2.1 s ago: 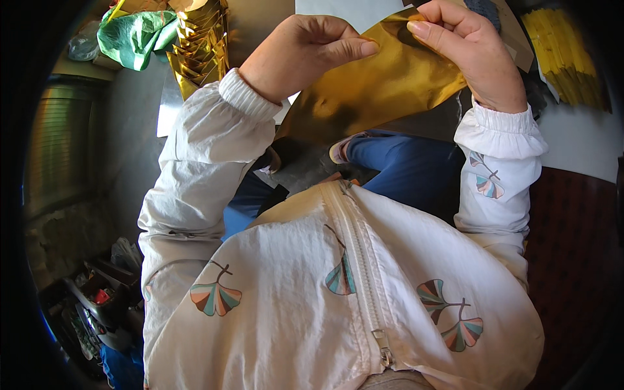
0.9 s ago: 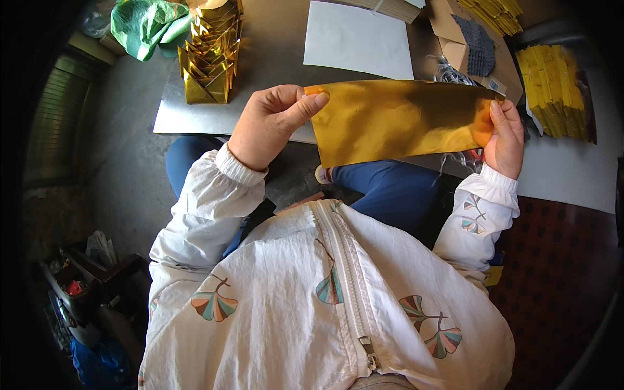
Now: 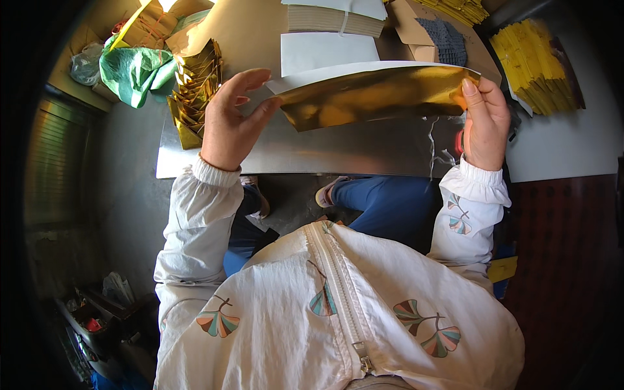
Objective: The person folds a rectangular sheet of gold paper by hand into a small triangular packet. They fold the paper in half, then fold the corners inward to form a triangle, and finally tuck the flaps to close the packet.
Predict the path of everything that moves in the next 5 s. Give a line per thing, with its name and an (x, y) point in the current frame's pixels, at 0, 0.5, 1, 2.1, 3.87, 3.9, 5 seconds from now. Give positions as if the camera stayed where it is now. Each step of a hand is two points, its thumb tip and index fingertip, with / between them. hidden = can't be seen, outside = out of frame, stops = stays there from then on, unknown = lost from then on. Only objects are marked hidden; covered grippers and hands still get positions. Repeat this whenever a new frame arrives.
gold foil paper sheet: (378, 93) (322, 142) (343, 160) (334, 131) (323, 124) (323, 123) (333, 115)
left hand: (275, 99)/(264, 74) (309, 155)/(312, 147) (310, 165)/(316, 156) (290, 168)/(286, 156) (326, 177)/(309, 144) stops
right hand: (465, 82)/(462, 77) (362, 175)/(353, 136) (376, 130)/(370, 113) (326, 157)/(326, 153) (323, 118)/(332, 123) stops

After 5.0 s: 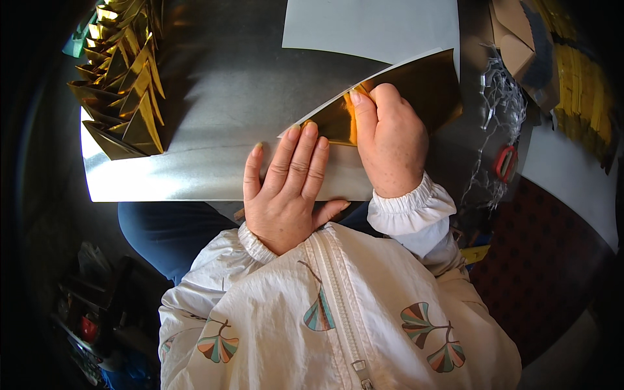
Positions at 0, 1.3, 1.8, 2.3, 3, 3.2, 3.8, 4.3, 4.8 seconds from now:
gold foil paper sheet: (375, 96) (380, 106) (391, 103) (375, 136) (355, 144) (351, 129) (326, 120) (307, 103) (303, 97)
left hand: (350, 200)/(319, 138) (344, 191)/(314, 130) (336, 190)/(311, 124) (346, 162)/(310, 98) (320, 102)/(350, 47) (330, 93)/(378, 41) (296, 198)/(302, 159) (257, 197)/(251, 172) (287, 217)/(285, 185)
right hand: (354, 92)/(369, 104) (419, 122)/(444, 103) (390, 154)/(419, 115) (313, 196)/(334, 154) (391, 197)/(385, 193) (365, 197)/(361, 193) (341, 181)/(336, 174) (300, 120)/(316, 121) (294, 113)/(307, 112)

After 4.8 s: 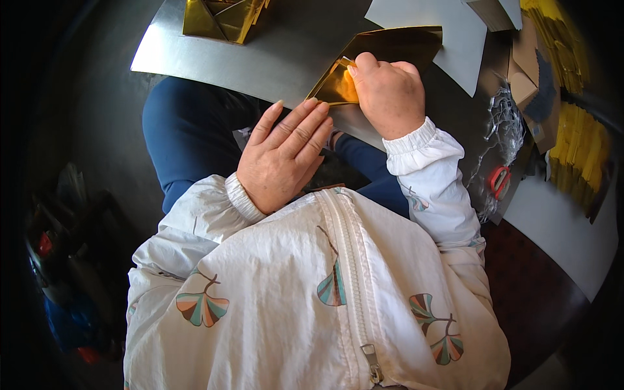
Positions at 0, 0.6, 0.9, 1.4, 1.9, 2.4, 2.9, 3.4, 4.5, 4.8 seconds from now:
gold foil paper sheet: (366, 57) (360, 57) (361, 56) (369, 52) (370, 53) (371, 53) (367, 55) (380, 60) (389, 118) (374, 90)
left hand: (311, 156)/(327, 118) (331, 175)/(339, 112) (330, 171)/(338, 110) (327, 161)/(334, 114) (322, 161)/(334, 113) (320, 151)/(332, 113) (316, 146)/(330, 114) (317, 147)/(330, 105) (347, 85)/(345, 82) (340, 58)/(335, 40)
right hand: (351, 68)/(361, 71) (351, 62)/(365, 67) (351, 64)/(365, 68) (350, 65)/(361, 71) (350, 65)/(371, 72) (345, 62)/(369, 75) (349, 63)/(375, 68) (332, 125)/(347, 87) (437, 133)/(432, 129) (409, 96)/(412, 93)

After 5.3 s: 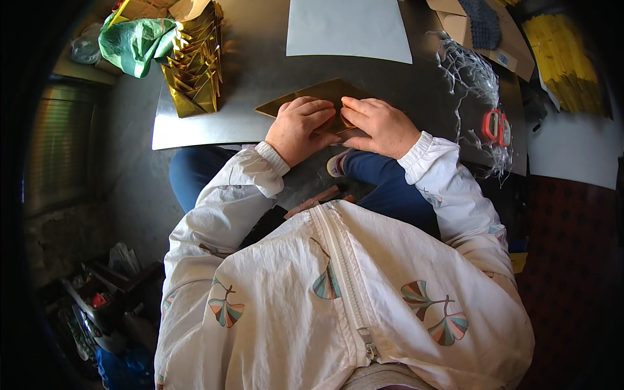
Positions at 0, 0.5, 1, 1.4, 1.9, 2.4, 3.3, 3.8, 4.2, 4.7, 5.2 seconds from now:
gold foil paper sheet: (330, 99) (324, 102) (323, 100) (323, 100) (327, 101) (330, 101) (326, 96) (333, 94) (310, 106) (322, 104) (319, 99)
left hand: (331, 134)/(332, 110) (322, 125)/(312, 105) (306, 103)/(302, 97) (304, 106)/(303, 95) (326, 122)/(322, 95) (342, 141)/(324, 95) (335, 146)/(323, 95) (336, 150)/(322, 93) (293, 163)/(276, 109) (299, 144)/(303, 120) (301, 147)/(311, 126)
right hand: (351, 133)/(346, 111) (352, 102)/(350, 101) (343, 89)/(350, 90) (341, 89)/(353, 90) (345, 91)/(354, 92) (350, 91)/(366, 89) (313, 138)/(328, 91) (352, 107)/(377, 67) (308, 128)/(327, 87) (307, 153)/(308, 116) (326, 120)/(315, 109)

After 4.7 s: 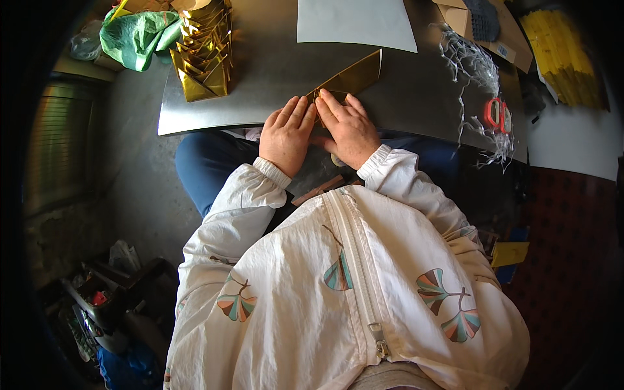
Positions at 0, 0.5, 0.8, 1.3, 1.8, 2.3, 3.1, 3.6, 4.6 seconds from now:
gold foil paper sheet: (331, 90) (332, 82) (337, 89) (333, 96) (327, 85) (324, 79) (322, 82) stops
left hand: (309, 128)/(313, 105) (313, 129)/(324, 107) (320, 136)/(335, 117) (321, 122)/(331, 105) (316, 125)/(322, 111) (317, 121)/(310, 104) (322, 147)/(328, 117) (327, 145)/(326, 117) (327, 148)/(327, 118)
right hand: (316, 137)/(317, 101) (338, 103)/(328, 91) (347, 121)/(331, 109) (347, 124)/(338, 114) (343, 125)/(342, 119) (342, 109)/(348, 114) (351, 118)/(358, 115) (356, 124)/(364, 114) (365, 123)/(369, 118)

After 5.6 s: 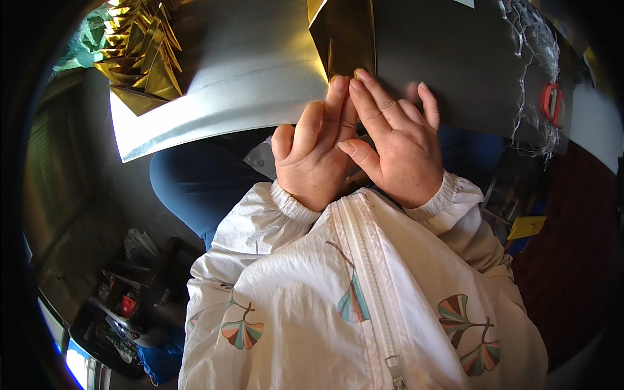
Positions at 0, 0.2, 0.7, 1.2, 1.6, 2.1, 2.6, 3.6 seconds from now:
gold foil paper sheet: (345, 44) (347, 47) (347, 37) (333, 31) (343, 34) (342, 37) (338, 29) (352, 35)
left hand: (348, 130)/(352, 91) (344, 138)/(341, 101) (344, 140)/(345, 94) (321, 126)/(323, 83) (337, 106)/(346, 58) (334, 82)/(307, 32) (314, 53)/(305, 51) (341, 109)/(332, 37)
right hand: (338, 139)/(347, 81) (345, 142)/(357, 86) (352, 137)/(356, 87) (334, 129)/(337, 78) (336, 122)/(335, 77) (330, 121)/(332, 83) (331, 113)/(331, 77) (333, 116)/(328, 74)

